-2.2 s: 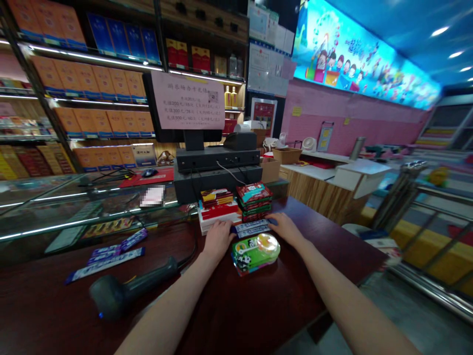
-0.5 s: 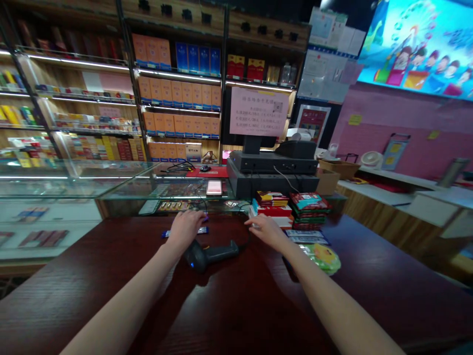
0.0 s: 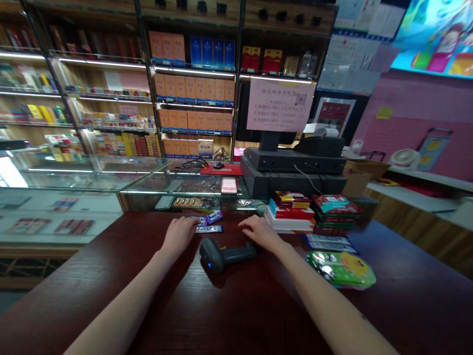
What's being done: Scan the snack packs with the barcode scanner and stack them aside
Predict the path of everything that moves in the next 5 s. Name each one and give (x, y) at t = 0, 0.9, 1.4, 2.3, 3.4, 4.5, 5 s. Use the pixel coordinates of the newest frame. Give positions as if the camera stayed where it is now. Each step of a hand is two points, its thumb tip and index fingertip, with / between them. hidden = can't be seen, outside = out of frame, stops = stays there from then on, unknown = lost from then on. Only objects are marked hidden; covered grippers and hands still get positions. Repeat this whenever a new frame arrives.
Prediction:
long blue and white snack pack: (205, 229) (202, 229) (205, 230) (230, 223) (228, 225) (225, 221) (216, 217)
left hand: (196, 225)/(199, 224) (185, 233)/(188, 225) (186, 233)/(190, 226) (207, 229)/(212, 218) (204, 225)/(212, 215) (203, 227)/(207, 215) (197, 224)/(199, 212)
right hand: (245, 230)/(238, 228) (221, 231)/(216, 227) (225, 231)/(218, 228) (257, 229)/(248, 221) (250, 224)/(248, 222) (249, 228)/(247, 216) (246, 242)/(242, 223)

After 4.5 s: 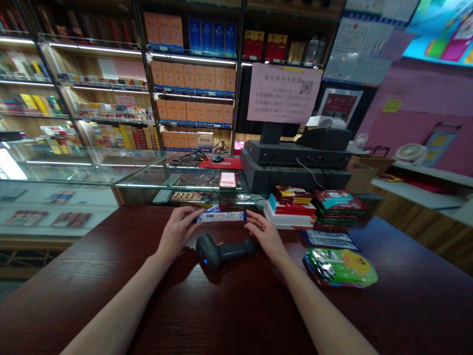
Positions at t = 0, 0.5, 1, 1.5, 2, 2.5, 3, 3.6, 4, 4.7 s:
black barcode scanner: (222, 252) (222, 252) (222, 253) (221, 253) (229, 244) (233, 241) (234, 242) (223, 258) stops
long blue and white snack pack: (222, 216) (213, 212) (208, 211) (207, 212) (206, 211) (207, 212) (207, 211) (210, 211) (211, 212) (221, 218)
left hand: (200, 222)/(203, 210) (193, 219)/(195, 207) (188, 217)/(191, 206) (188, 217)/(190, 207) (187, 217)/(190, 207) (188, 217)/(191, 207) (187, 217)/(191, 207) (189, 218)/(192, 207) (190, 218)/(194, 207) (197, 221)/(203, 211)
right hand: (247, 224)/(246, 212) (243, 239)/(240, 219) (233, 265)/(227, 235) (229, 264)/(223, 241) (235, 258)/(229, 234) (242, 255)/(234, 232) (240, 255)/(233, 235) (231, 270)/(223, 245) (230, 273)/(224, 245) (250, 220)/(247, 216)

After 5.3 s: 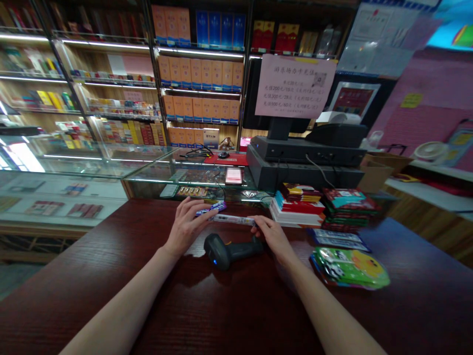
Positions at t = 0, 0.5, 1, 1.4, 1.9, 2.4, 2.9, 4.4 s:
long blue and white snack pack: (234, 219) (234, 219) (233, 217) (235, 218) (231, 221) (232, 218) (246, 216) (328, 230)
left hand: (208, 219)/(217, 212) (213, 224)/(217, 212) (210, 221)/(216, 212) (212, 223)/(215, 217) (209, 227)/(212, 214) (209, 223)/(212, 209) (220, 217)/(225, 206) (296, 234)/(301, 222)
right hand: (255, 216)/(248, 220) (257, 215)/(249, 216) (259, 214)/(252, 212) (259, 215)/(253, 210) (254, 226)/(250, 213) (256, 224)/(251, 212) (269, 222)/(265, 213) (349, 235)/(341, 226)

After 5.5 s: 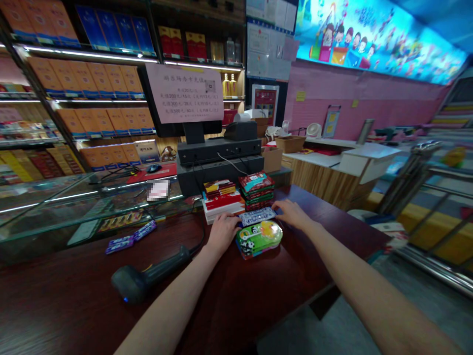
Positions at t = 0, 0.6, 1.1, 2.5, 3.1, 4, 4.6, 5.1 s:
small purple candy pack: (120, 247) (120, 247) (120, 247) (120, 247) hidden hidden (153, 236) (157, 232)
left hand: (240, 230)/(241, 222) (241, 228)/(242, 223) (241, 228)/(240, 221) (176, 223)/(179, 220) (140, 233)/(144, 230) (137, 244)/(145, 236) (139, 243)/(146, 227) (140, 241)/(145, 227)
right hand: (277, 216)/(272, 211) (277, 216)/(273, 212) (277, 216)/(273, 211) (221, 219)/(214, 218) (191, 228)/(186, 228) (169, 233)/(164, 234) (170, 233)/(164, 231) (168, 235)/(161, 229)

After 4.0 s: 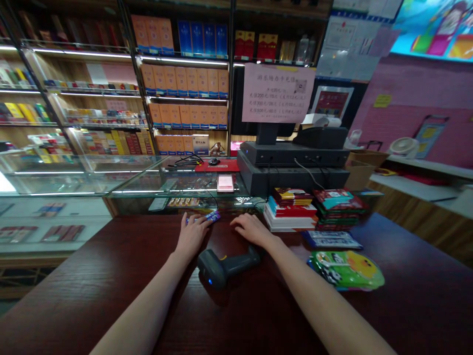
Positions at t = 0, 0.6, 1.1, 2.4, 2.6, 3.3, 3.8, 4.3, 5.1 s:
black barcode scanner: (225, 267) (225, 267) (225, 267) (225, 267) (225, 267) (225, 267) (225, 267) (224, 269) (227, 243)
small purple candy pack: hidden (221, 226) (229, 224) (232, 227) (231, 227) (230, 228) (220, 218) (209, 215) (208, 216)
left hand: (207, 228)/(213, 223) (210, 228)/(218, 216) (217, 228)/(223, 216) (222, 232)/(222, 225) (222, 233)/(222, 223) (222, 233)/(222, 227) (211, 224)/(210, 219) (197, 216)/(193, 211) (194, 216)/(189, 210)
right hand: (236, 228)/(230, 227) (236, 228)/(230, 223) (239, 230)/(233, 222) (247, 228)/(240, 227) (246, 228)/(239, 226) (245, 230)/(237, 228) (246, 230)/(237, 222) (231, 286)/(221, 247) (232, 260)/(227, 240)

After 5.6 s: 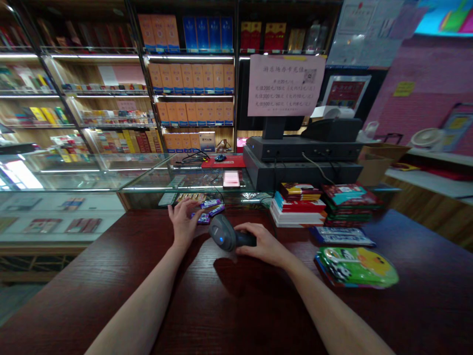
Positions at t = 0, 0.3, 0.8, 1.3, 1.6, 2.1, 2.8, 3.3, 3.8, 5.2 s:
black barcode scanner: (232, 236) (233, 236) (227, 256) (226, 258) stops
small purple candy pack: (214, 211) (214, 211) (215, 211) (215, 210) (218, 209) (232, 211) (237, 216) (237, 214) (241, 214) (295, 229)
left hand: (201, 209)/(197, 204) (202, 210)/(198, 205) (202, 210)/(197, 205) (204, 210)/(200, 205) (209, 210)/(208, 209) (220, 213)/(218, 212) (226, 216)/(224, 215) (225, 217)/(227, 210) (229, 217)/(230, 212) (283, 228)/(285, 228)
right hand: (237, 251)/(233, 233) (237, 251)/(234, 233) (236, 273)/(228, 249) (234, 276)/(227, 251) (236, 243)/(231, 230) (249, 223)/(244, 210) (250, 220)/(246, 216) (249, 217)/(247, 214) (252, 219)/(249, 212) (309, 228)/(303, 227)

